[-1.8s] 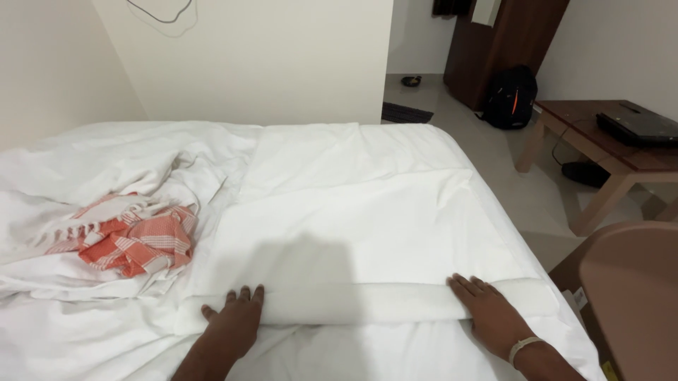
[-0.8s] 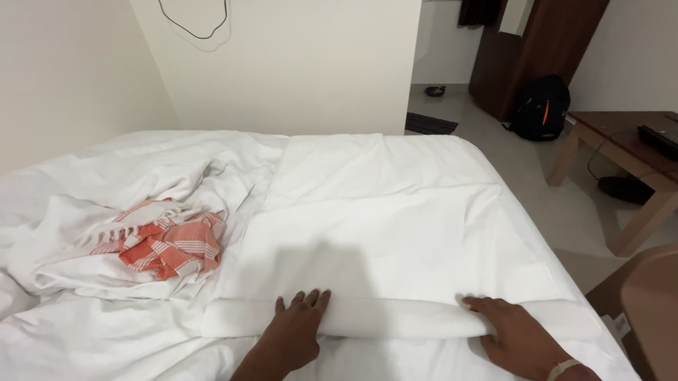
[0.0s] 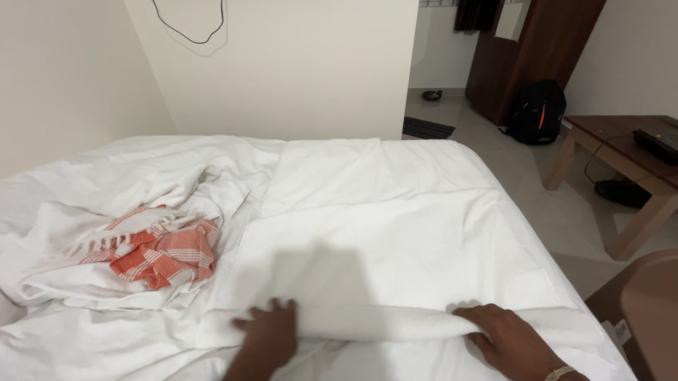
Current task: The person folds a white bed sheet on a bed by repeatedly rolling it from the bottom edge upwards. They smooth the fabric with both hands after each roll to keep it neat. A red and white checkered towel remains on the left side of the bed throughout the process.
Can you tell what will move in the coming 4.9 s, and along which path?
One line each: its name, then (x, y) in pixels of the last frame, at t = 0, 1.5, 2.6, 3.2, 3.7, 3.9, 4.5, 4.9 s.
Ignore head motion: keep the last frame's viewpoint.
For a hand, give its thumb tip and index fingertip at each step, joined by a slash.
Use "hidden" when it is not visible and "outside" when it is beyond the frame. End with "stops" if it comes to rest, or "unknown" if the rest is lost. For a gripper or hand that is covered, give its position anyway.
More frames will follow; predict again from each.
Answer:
white bed sheet: (386, 261) (385, 247) (387, 243) (384, 245) (387, 243) (389, 244) (384, 249) (391, 246)
left hand: (289, 331)/(287, 301) (215, 331)/(215, 319) (225, 290)/(212, 298) (221, 294)/(218, 310) (251, 288)/(229, 263) (331, 303)/(313, 265) (266, 304)/(222, 292) (332, 328)/(330, 288)
right hand: (466, 339)/(452, 310) (560, 309)/(567, 313) (569, 294)/(574, 301) (531, 292)/(543, 275) (493, 300)/(495, 270) (427, 325)/(426, 291) (541, 314)/(554, 291) (466, 327)/(458, 287)

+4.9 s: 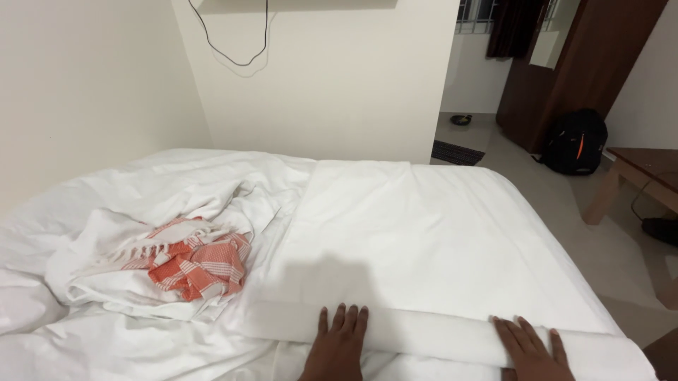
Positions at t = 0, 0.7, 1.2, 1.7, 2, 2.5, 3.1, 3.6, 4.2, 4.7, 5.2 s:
left hand: (362, 352)/(360, 310) (282, 339)/(278, 300) (313, 339)/(324, 300) (304, 333)/(315, 301) (296, 343)/(297, 306) unknown
right hand: (506, 367)/(496, 322) (567, 366)/(602, 333) (547, 373)/(517, 324) (553, 372)/(527, 328) (563, 380)/(529, 331) (549, 377)/(520, 329) outside/(520, 330) (521, 378)/(499, 328) outside/(508, 339) (544, 361)/(524, 338) (548, 340)/(549, 328)

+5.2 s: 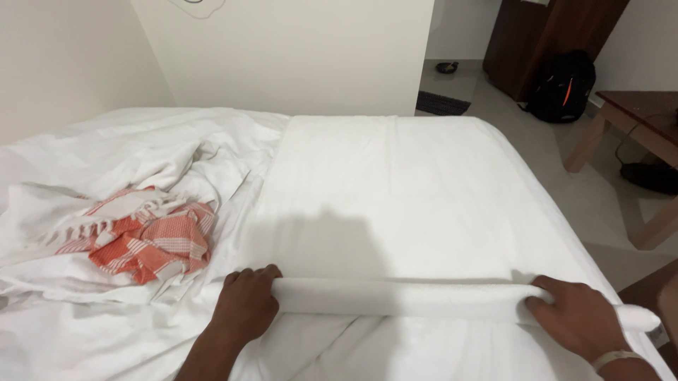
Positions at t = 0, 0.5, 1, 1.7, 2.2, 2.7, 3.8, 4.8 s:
white bed sheet: (411, 231) (409, 233) (406, 228) (411, 227) (408, 242) (403, 246) (411, 248) (410, 245)
left hand: (263, 298)/(275, 282) (246, 286)/(217, 269) (231, 269)/(227, 283) (227, 272)/(218, 279) (226, 307)/(218, 315) (317, 322)/(304, 273) (267, 326)/(250, 283) (287, 331)/(297, 285)
right hand: (532, 300)/(532, 287) (584, 307)/(594, 303) (598, 285)/(612, 299) (627, 277)/(635, 282) (606, 313)/(617, 328) (445, 324)/(447, 286) (511, 363)/(520, 298) (528, 349)/(508, 298)

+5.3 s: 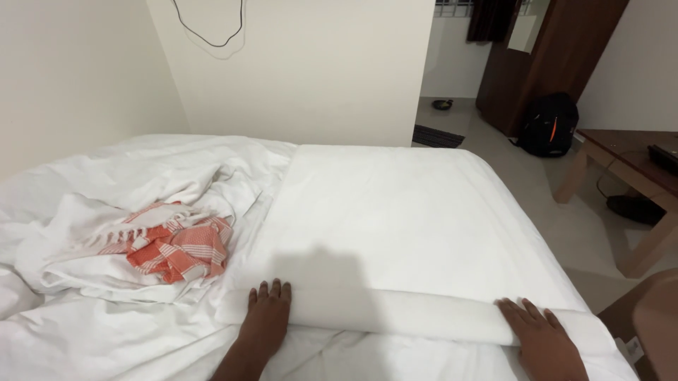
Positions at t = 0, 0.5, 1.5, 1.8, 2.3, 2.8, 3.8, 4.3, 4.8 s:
left hand: (277, 313)/(285, 283) (255, 323)/(245, 294) (231, 332)/(245, 302) (298, 347)/(296, 303) (331, 341)/(340, 300) (335, 341)/(342, 318) (331, 310)/(325, 297) (314, 301)/(304, 285) (310, 301)/(292, 286)
right hand: (535, 345)/(502, 303) (563, 348)/(553, 310) (603, 366)/(587, 330) (488, 373)/(474, 315) (460, 360)/(438, 311) (468, 360)/(445, 319) (478, 324)/(484, 312) (515, 303)/(529, 315) (590, 317)/(602, 328)

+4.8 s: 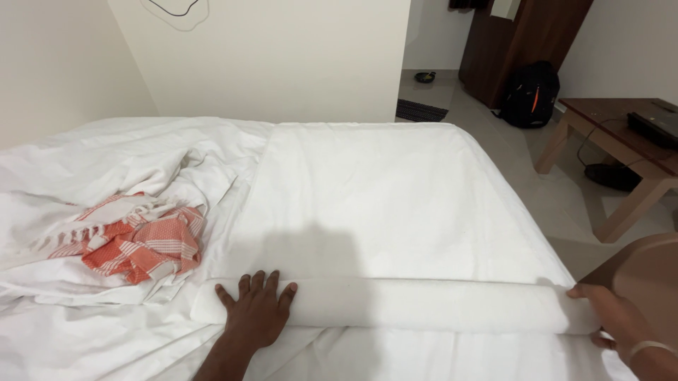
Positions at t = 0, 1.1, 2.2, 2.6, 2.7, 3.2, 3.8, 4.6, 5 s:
left hand: (291, 289)/(272, 273) (181, 299)/(167, 311) (218, 272)/(216, 281) (219, 278)/(214, 287) (219, 279)/(214, 290) (237, 280)/(209, 265) (317, 329)/(277, 276) (306, 312)/(316, 272) (300, 314)/(308, 277)
right hand: (575, 288)/(586, 297) (583, 289)/(595, 303) (573, 282)/(591, 294) (570, 285)/(588, 298) (570, 286)/(587, 298) (522, 291)/(541, 268) (466, 334)/(482, 279) (458, 328)/(438, 273) (459, 328)/(439, 282)

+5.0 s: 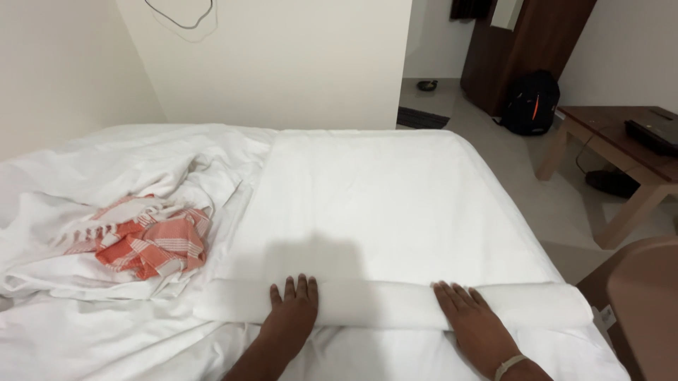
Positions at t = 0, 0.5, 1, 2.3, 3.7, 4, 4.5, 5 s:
white bed sheet: (386, 241) (383, 252) stops
left hand: (301, 313)/(309, 277) (294, 342)/(304, 300) (298, 344)/(303, 306) (307, 356)/(305, 302) (329, 353)/(334, 320) (252, 333)/(261, 320) (243, 320)/(248, 309) (191, 338)/(208, 319)
right hand: (455, 328)/(436, 283) (453, 351)/(436, 301) (445, 314)/(429, 286) (431, 345)/(434, 303) (446, 346)/(436, 326) (467, 336)/(454, 325) (476, 333)/(469, 320) (559, 333)/(552, 320)

